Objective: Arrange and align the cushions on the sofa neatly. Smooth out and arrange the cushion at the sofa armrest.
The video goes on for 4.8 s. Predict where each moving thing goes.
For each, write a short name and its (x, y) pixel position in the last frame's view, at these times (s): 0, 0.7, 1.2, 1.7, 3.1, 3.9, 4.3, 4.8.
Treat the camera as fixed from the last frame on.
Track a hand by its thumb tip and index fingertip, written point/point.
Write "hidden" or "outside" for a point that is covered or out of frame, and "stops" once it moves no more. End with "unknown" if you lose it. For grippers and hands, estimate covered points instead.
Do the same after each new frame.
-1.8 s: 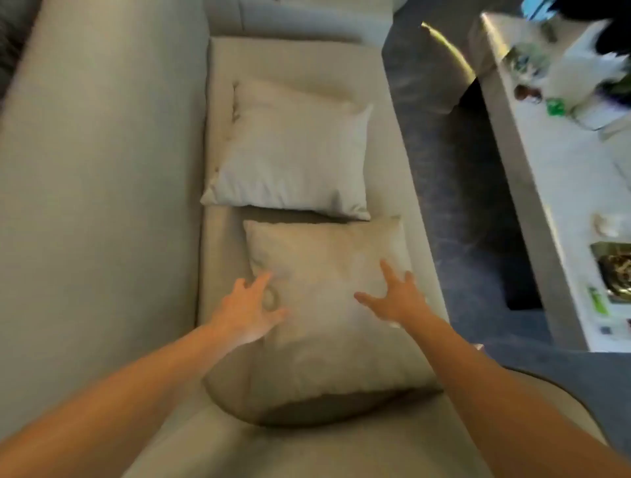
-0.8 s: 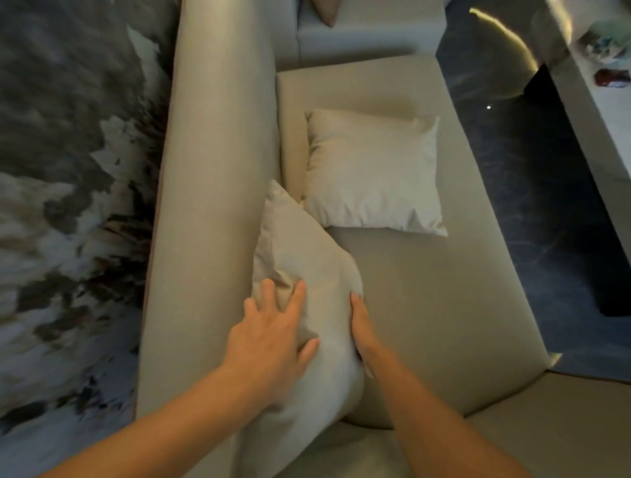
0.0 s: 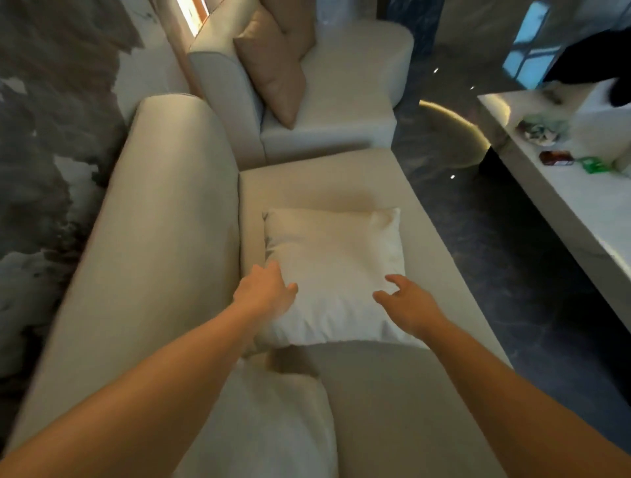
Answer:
light grey square cushion: (335, 276) (321, 247) (217, 210) (208, 228) stops
beige sofa with curved armrest: (335, 370) (335, 370) (335, 370) (335, 370) outside outside outside (296, 452)
left hand: (295, 282)/(273, 269) (306, 226)/(282, 214) (219, 218)/(197, 185) (115, 391)/(120, 363) outside outside outside outside
right hand: (374, 290)/(385, 276) (358, 246)/(379, 242) (257, 217)/(275, 217) (274, 374)/(281, 353) unknown

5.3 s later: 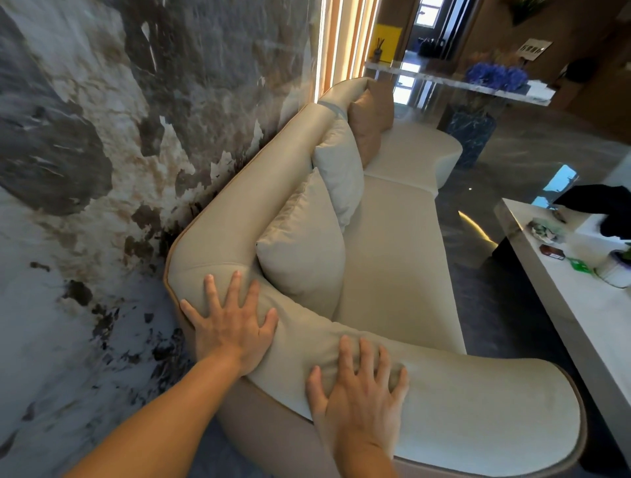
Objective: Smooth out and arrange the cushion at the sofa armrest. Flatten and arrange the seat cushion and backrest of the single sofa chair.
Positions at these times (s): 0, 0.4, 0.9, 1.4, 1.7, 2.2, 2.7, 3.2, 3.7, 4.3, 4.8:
beige sofa with curved armrest: (363, 286) (364, 280) (367, 282) (356, 298) (351, 298) (349, 283) (361, 296) (359, 291) (361, 281) hidden hidden
left hand: (273, 306)/(254, 278) (274, 307)/(254, 278) (289, 311)/(287, 288) (277, 339)/(276, 317) (272, 334)/(270, 313) (280, 309)/(273, 295) (284, 313)/(273, 301) (291, 319)/(273, 313) (291, 307)/(280, 300) unknown
right hand: (315, 375)/(343, 357) (311, 381)/(338, 364) (314, 342)/(341, 312) (300, 370)/(331, 357) (293, 368)/(327, 351) (305, 335)/(329, 331) (305, 341)/(325, 337) (308, 348)/(327, 343) (314, 335)/(330, 325) unknown

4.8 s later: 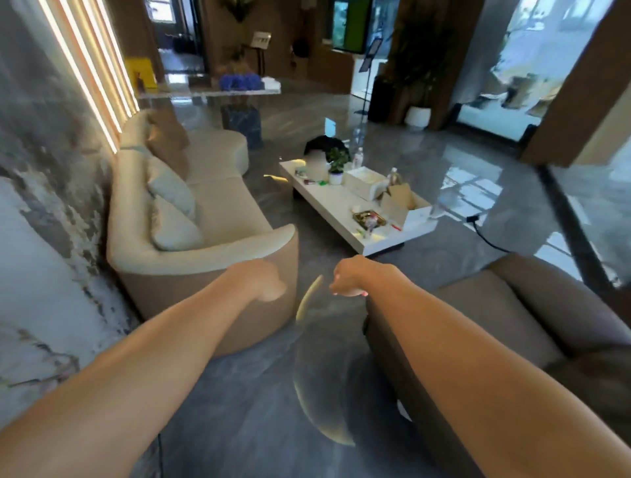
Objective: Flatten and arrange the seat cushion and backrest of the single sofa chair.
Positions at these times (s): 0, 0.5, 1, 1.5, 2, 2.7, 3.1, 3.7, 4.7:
brown leather armchair: (523, 345) (523, 345) (523, 345) (562, 419) (570, 430) (546, 416) (517, 414) (472, 384) (467, 353)
left hand: (280, 282)/(268, 277) outside/(590, 455) outside outside outside outside outside/(555, 383) (443, 310)/(437, 278) (398, 269)/(406, 251)
right hand: (333, 287)/(346, 288) outside outside outside outside outside outside/(623, 407) (474, 307)/(482, 309) (432, 320)/(459, 317)

